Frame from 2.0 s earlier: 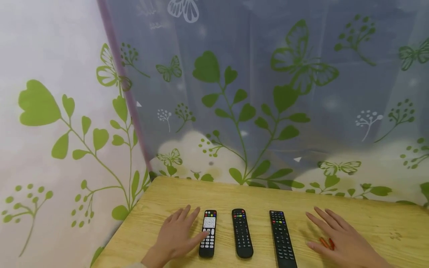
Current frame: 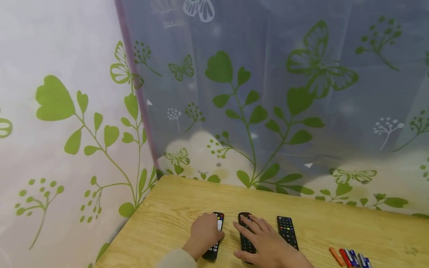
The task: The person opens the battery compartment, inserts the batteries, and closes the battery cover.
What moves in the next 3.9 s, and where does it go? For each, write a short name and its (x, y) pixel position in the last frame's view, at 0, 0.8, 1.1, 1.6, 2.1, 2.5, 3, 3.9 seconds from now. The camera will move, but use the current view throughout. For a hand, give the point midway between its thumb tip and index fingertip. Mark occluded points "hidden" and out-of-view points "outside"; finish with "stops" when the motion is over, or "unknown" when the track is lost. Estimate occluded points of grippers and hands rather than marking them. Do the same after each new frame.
black remote with white buttons: (216, 237) (212, 235) (212, 228) (218, 215) (220, 215) (221, 218) (223, 221) (225, 226)
left hand: (218, 225) (216, 224) (216, 215) (218, 200) (220, 200) (221, 201) (223, 204) (226, 208)
right hand: (234, 231) (237, 229) (238, 224) (243, 221) (244, 218) (243, 221) (240, 224) (229, 232)

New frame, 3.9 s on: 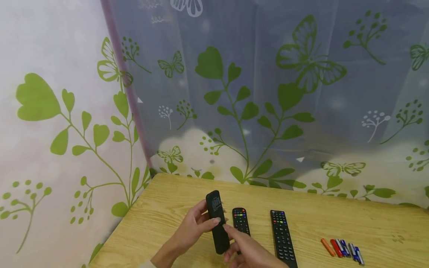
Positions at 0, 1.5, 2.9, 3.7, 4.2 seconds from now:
black remote with white buttons: (218, 222) (218, 223) (208, 221) (206, 218) (205, 222)
left hand: (219, 205) (223, 208) (213, 204) (211, 200) (210, 204)
right hand: (222, 228) (219, 229) (220, 223) (213, 225) (215, 228)

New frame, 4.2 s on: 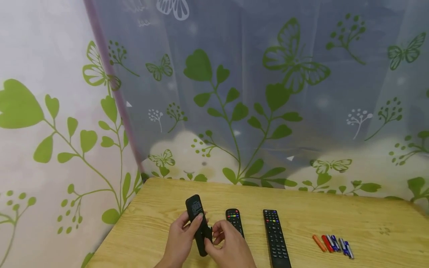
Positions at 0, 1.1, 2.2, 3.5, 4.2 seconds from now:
black battery cover: (208, 234) (288, 212) (309, 215) (312, 221) (312, 221)
right hand: (209, 231) (283, 205) (302, 213) (307, 218) (308, 234)

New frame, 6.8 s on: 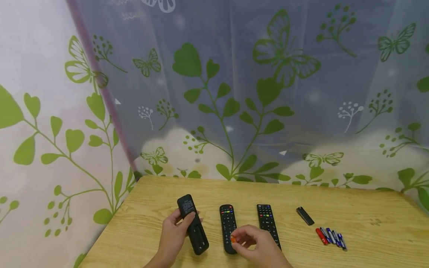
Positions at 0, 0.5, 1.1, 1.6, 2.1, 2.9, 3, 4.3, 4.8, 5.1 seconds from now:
orange battery: (233, 240) (207, 241) (203, 240) (204, 246) (203, 246) (202, 241) (202, 242) (203, 238) (204, 241) (205, 241)
right hand: (230, 234) (207, 236) (203, 236) (202, 244) (203, 244) (203, 241) (203, 242) (207, 239) stops

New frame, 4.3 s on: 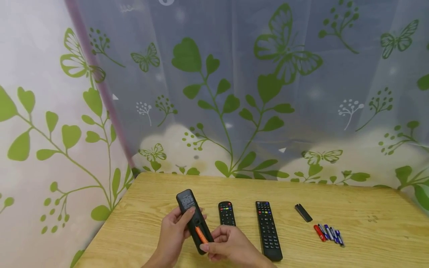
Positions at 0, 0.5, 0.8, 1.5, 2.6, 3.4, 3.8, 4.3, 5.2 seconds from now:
black remote with white buttons: (194, 221) (199, 223) (199, 223) (198, 227) (197, 225) (183, 219) (185, 220) (189, 223) (192, 225)
orange battery: (202, 235) (203, 238) (204, 238) (202, 241) (204, 241) (188, 235) (190, 235) (194, 239) (198, 241)
right hand: (206, 236) (208, 239) (208, 237) (205, 241) (213, 237) (279, 207) (305, 209) (309, 226) (306, 226)

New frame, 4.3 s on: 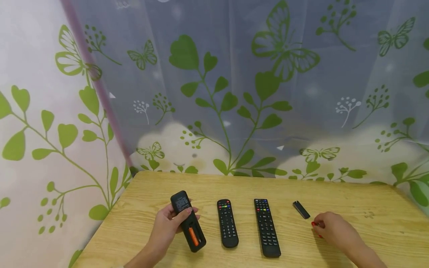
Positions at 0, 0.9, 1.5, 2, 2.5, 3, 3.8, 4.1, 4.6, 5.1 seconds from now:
black remote with white buttons: (188, 221) (191, 223) (191, 224) (191, 225) (192, 225) (192, 228) stops
orange battery: (194, 237) (197, 239) (196, 240) (197, 241) (197, 242) (198, 245) (198, 243) (198, 242) (197, 244) (197, 246)
red battery: (316, 228) (313, 227) (278, 220) (225, 230) (203, 236) (201, 240) (202, 240) (202, 241) (202, 243) (201, 244)
right hand: (307, 223) (304, 222) (272, 213) (222, 220) (203, 228) (200, 233) (203, 223) (197, 228) stops

